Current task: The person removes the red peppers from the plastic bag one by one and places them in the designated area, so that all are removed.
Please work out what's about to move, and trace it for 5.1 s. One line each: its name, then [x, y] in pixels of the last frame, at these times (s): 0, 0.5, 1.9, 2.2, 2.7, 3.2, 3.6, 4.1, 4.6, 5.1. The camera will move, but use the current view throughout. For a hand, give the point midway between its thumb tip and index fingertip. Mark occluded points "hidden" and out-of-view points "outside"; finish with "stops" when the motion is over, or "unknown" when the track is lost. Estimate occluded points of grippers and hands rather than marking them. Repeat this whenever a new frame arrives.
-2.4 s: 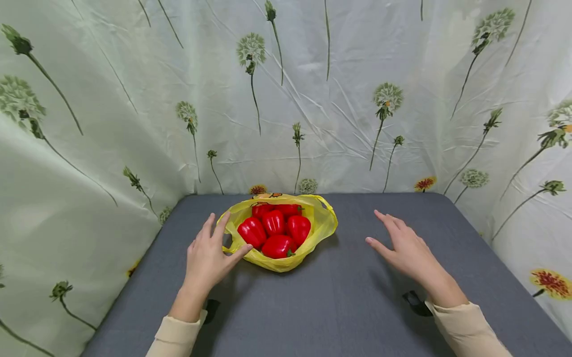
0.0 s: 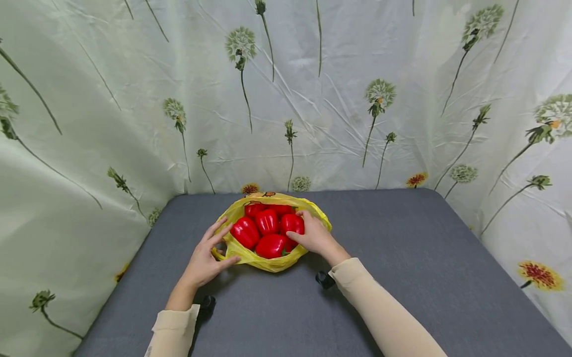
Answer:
red bell pepper: [291, 226] [291, 226] [293, 223] [293, 222] [294, 219] [303, 214] [316, 212] [337, 210] [352, 213] [359, 215]
right hand: [290, 225] [288, 225] [291, 220] [291, 217] [294, 213] [305, 208] [319, 206] [342, 204] [357, 207] [365, 209]

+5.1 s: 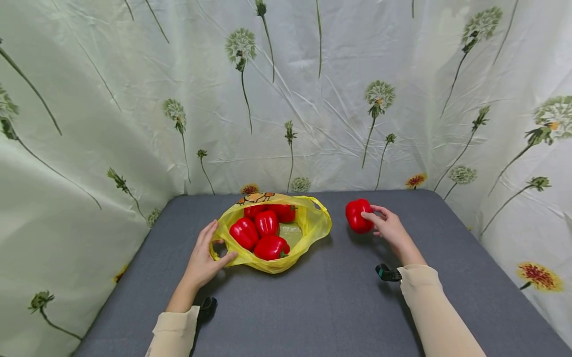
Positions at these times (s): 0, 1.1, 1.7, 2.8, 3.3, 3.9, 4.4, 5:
right hand: [365, 210] [370, 207] [373, 212] [380, 212] [358, 207] [323, 217] [296, 219] [277, 222]

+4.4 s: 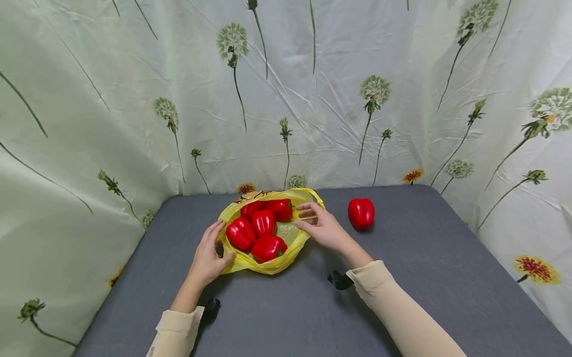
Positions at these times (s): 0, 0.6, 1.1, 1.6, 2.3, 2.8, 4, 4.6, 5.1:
red bell pepper: [268, 249] [268, 249] [268, 249] [268, 247] [268, 247] [270, 242] [305, 222] [331, 209] [358, 199]
right hand: [293, 218] [273, 221] [267, 238] [266, 247] [265, 248] [268, 241] [306, 221] [334, 208] [362, 198]

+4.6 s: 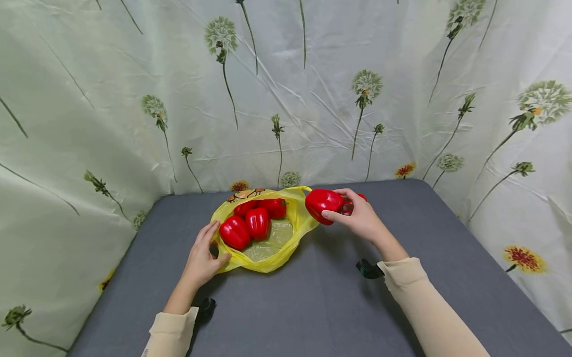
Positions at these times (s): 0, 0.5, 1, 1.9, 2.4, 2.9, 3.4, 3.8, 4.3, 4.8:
red bell pepper: [324, 205] [351, 195] [370, 195] [388, 204] [392, 208] [394, 209] [393, 210] [389, 209] stops
right hand: [327, 204] [355, 194] [375, 191] [395, 202] [399, 205] [401, 207] [401, 207] [400, 207] [400, 200] [394, 188]

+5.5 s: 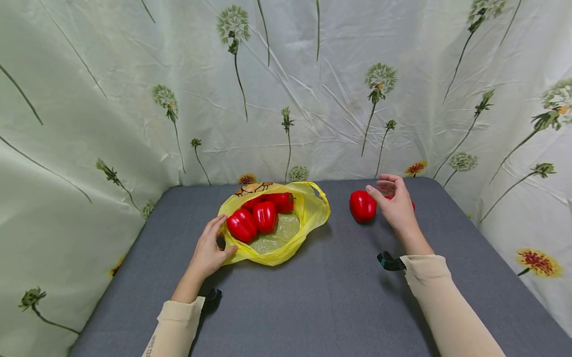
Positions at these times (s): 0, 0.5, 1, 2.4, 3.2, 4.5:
right hand: [375, 181] [350, 187] [312, 200] [267, 208] stops

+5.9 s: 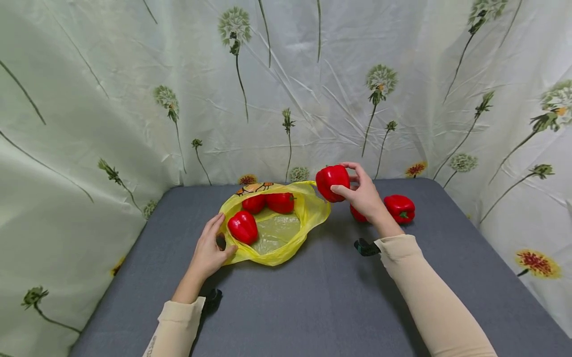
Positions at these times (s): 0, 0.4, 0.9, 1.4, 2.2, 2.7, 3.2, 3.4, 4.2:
red bell pepper: [333, 183] [362, 180] [394, 179] [416, 186] [429, 199] [433, 202] [432, 210] [430, 211] [427, 213]
right hand: [335, 175] [367, 171] [399, 170] [421, 178] [435, 191] [438, 194] [438, 201] stops

